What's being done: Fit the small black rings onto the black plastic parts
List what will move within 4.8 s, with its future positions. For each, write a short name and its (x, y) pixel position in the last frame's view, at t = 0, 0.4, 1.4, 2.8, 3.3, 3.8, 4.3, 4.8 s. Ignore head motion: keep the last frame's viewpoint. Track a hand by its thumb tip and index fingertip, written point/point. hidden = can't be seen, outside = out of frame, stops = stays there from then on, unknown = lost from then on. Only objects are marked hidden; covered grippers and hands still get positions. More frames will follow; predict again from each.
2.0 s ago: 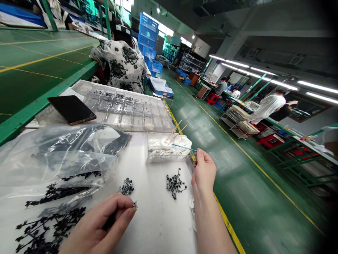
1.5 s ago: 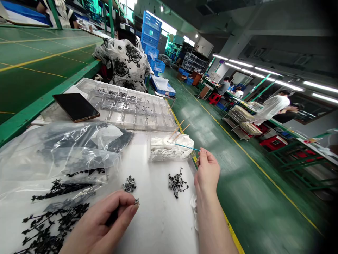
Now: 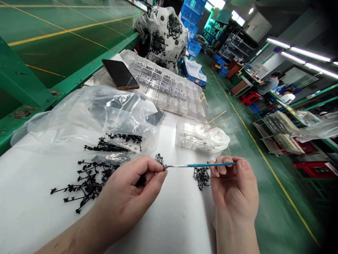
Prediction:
thin blue-handled brush: (203, 165) (205, 165) (224, 144) (225, 146) stops
black plastic stem part: (165, 167) (165, 167) (162, 166) (162, 162) (169, 170) (173, 176) stops
small black ring: hidden hidden hidden (161, 165) (180, 169) (175, 176) (173, 174) hidden
left hand: (162, 171)/(160, 183) (162, 171)/(160, 184) (159, 171)/(156, 176) (160, 166)/(157, 171) (166, 174)/(164, 185) (167, 178)/(167, 189) (166, 178)/(168, 188) (170, 177)/(170, 181)
right hand: (239, 159)/(231, 164) (242, 161)/(235, 163) (248, 148)/(240, 154) (164, 171)/(162, 169) (179, 169)/(179, 167) (174, 180)/(175, 177) (172, 177)/(171, 172) (183, 178)/(182, 178)

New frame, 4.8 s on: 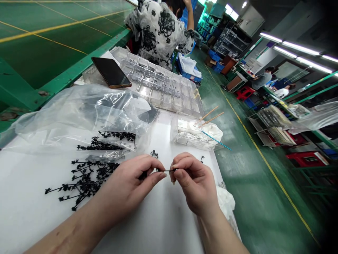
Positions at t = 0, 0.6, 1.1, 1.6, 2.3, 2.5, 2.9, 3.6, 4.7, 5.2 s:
black plastic stem part: (166, 171) (175, 164) (196, 167) hidden hidden hidden hidden hidden hidden hidden
black plastic stem part: hidden hidden (149, 179) (157, 178) (176, 177) (173, 179) (172, 177) (169, 180) (168, 175) (166, 173)
left hand: (162, 171)/(164, 175) (156, 161)/(156, 158) (157, 159)/(166, 159) (164, 161)/(175, 160) (169, 171)/(169, 175) (171, 175)/(167, 185) (168, 173)/(163, 182) (171, 179)/(168, 188) (171, 177)/(164, 181) (166, 173)/(161, 180)
right hand: (174, 171)/(174, 172) (180, 174)/(180, 175) (196, 166)/(196, 169) (161, 178)/(156, 169) (168, 181)/(172, 178) (165, 184)/(167, 179) (172, 184)/(173, 176) (173, 180)/(172, 174) (235, 143)/(232, 145) (235, 143)/(232, 145)

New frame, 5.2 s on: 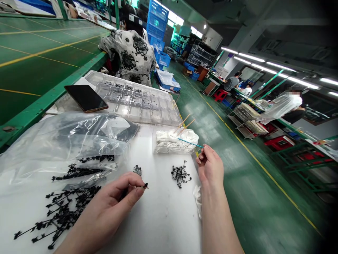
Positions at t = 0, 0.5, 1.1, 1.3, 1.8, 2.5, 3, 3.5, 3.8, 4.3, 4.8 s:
thin blue-handled brush: (191, 143) (189, 144) (168, 164) (166, 165) (166, 165) (191, 143) (186, 147) stops
black plastic stem part: (145, 186) (138, 178) (135, 173) (135, 174) (135, 175) (135, 174) (126, 168) (127, 169) (130, 170) (146, 183) (149, 186)
small black ring: hidden hidden hidden hidden hidden hidden hidden (138, 176) (143, 177) (152, 183) (150, 185)
left hand: (144, 185)/(142, 193) (134, 179)/(135, 182) (130, 179)/(132, 182) (131, 179)/(133, 184) (131, 179)/(134, 182) (132, 178)/(133, 180) (123, 173)/(121, 170) (125, 173)/(124, 173) (129, 174)/(129, 175) (139, 187)/(144, 193) (141, 190)/(149, 194)
right hand: (204, 146)/(205, 147) (206, 148)/(206, 146) (196, 154)/(196, 153) (195, 155)/(195, 153) (196, 155)/(195, 154) (207, 145)/(208, 148) (197, 151)/(201, 150) (141, 180)/(138, 179) (145, 177)/(143, 177) (154, 184)/(155, 182) (149, 187)/(149, 184)

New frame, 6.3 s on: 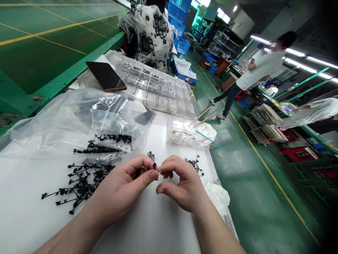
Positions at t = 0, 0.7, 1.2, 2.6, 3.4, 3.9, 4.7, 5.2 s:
thin blue-handled brush: (209, 139) (209, 138) (212, 137) (185, 155) (211, 137) (207, 138) stops
black plastic stem part: (155, 167) (154, 165) (155, 166) (152, 160) (153, 161) (144, 154) (163, 173) (165, 175)
left hand: (157, 169)/(154, 179) (155, 167)/(152, 169) (156, 169)/(152, 171) (152, 165)/(152, 172) (151, 165)/(150, 168) (147, 158)/(146, 162) (160, 175)/(162, 186) (161, 178)/(166, 187)
right hand: (159, 181)/(163, 174) (224, 141)/(222, 147) (228, 142)/(227, 147) (217, 149)/(214, 151) (228, 141)/(226, 145) (167, 160)/(166, 160) (170, 173)/(173, 168) (164, 179)/(165, 173)

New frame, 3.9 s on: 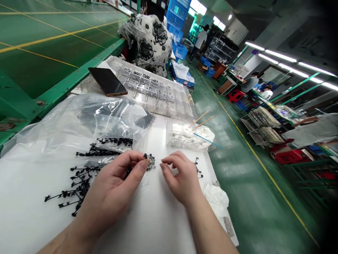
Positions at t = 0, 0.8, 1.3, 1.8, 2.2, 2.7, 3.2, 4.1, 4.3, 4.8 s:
black plastic stem part: (145, 156) (163, 174) (165, 177) (164, 179) (168, 176) (193, 166) hidden hidden hidden hidden
black plastic stem part: hidden hidden hidden hidden hidden hidden (150, 182) (164, 174) (161, 178) (166, 175)
left hand: (148, 161)/(147, 164) (161, 177)/(163, 187) (162, 179)/(167, 189) (161, 181)/(165, 184) (159, 178)/(162, 183) (152, 173)/(155, 161) (154, 176)/(159, 156) (160, 166)/(163, 174) (162, 168)/(161, 176) (163, 173)/(161, 178)
right hand: (167, 163)/(166, 162) (170, 175)/(173, 170) (164, 180)/(165, 174) (166, 185)/(167, 183) (174, 174)/(176, 173) (196, 160)/(196, 165) (160, 185)/(153, 183) (167, 182)/(166, 184) (163, 185)/(163, 186) (172, 177)/(172, 176)

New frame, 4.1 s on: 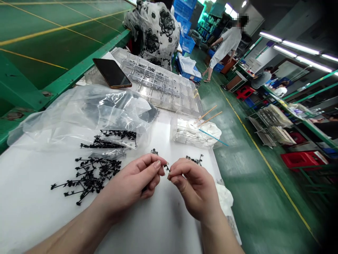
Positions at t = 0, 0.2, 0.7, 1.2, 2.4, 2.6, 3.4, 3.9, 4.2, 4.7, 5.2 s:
thin blue-handled brush: (213, 137) (213, 137) (213, 137) (213, 137) (216, 135) (217, 135) (220, 135) (220, 142) (202, 154) (194, 158) (194, 157)
black plastic stem part: (168, 169) (165, 173) (170, 170) (169, 173) (163, 167) stops
left hand: (164, 160)/(167, 169) (166, 163)/(164, 171) (167, 168)/(165, 173) (169, 174)/(169, 184) (161, 170)/(159, 177) (161, 169)/(158, 177) (159, 169)/(157, 174) (157, 166)/(157, 172) (158, 165)/(159, 173) (159, 166)/(159, 175) (159, 167)/(160, 177)
right hand: (171, 177)/(169, 180) (167, 180)/(167, 182) (176, 172)/(176, 171) (171, 173)/(167, 174) (232, 140)/(231, 147) (234, 139)/(232, 145) (239, 140)/(237, 144) (244, 144)/(239, 149) (229, 146)/(226, 155) (223, 146)/(219, 157) (223, 146)/(218, 156)

